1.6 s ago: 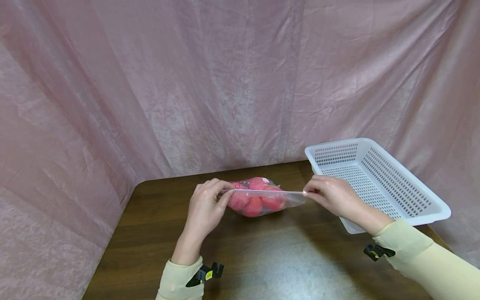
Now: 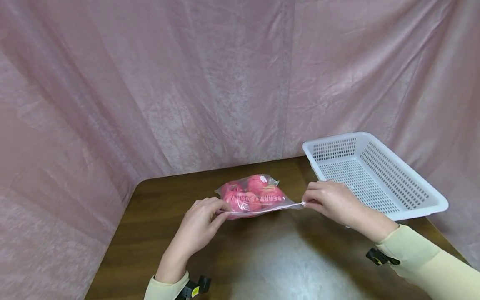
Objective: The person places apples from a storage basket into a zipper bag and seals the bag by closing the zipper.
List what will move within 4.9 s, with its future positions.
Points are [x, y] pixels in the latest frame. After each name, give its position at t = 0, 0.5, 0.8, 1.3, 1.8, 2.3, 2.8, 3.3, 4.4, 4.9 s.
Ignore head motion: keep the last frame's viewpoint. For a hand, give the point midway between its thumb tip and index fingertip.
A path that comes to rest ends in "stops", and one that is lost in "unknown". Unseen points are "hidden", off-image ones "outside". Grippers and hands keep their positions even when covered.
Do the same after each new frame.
clear zipper bag of red apples: [253, 197] [253, 205] [253, 207] [254, 208] [254, 212] [253, 208] [252, 207] [249, 206] [239, 204] [227, 202]
left hand: [228, 214] [231, 234] [231, 234] [238, 210] [245, 222] [243, 211] [250, 210] [254, 201] [246, 201] [233, 199]
right hand: [301, 205] [303, 220] [303, 225] [264, 200] [266, 206] [266, 203] [269, 205] [266, 204] [276, 195] [270, 194]

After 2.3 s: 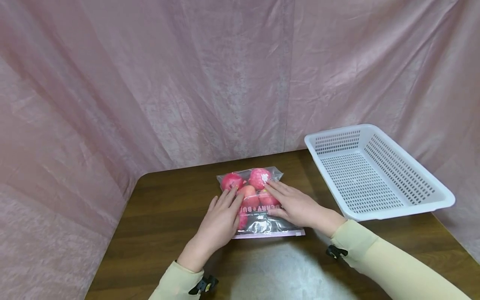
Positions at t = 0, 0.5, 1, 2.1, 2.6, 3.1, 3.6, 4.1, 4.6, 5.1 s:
clear zipper bag of red apples: [252, 203] [250, 202] [248, 201] [238, 198] [226, 196] [220, 196] [213, 196] [201, 196] [195, 197] [189, 196]
left hand: [242, 205] [249, 205] [253, 195] [246, 195] [232, 193] [225, 193] [219, 193] [208, 192] unknown
right hand: [265, 198] [268, 199] [265, 199] [275, 190] [269, 188] [246, 193] [233, 195] [221, 194] [213, 194] [206, 195]

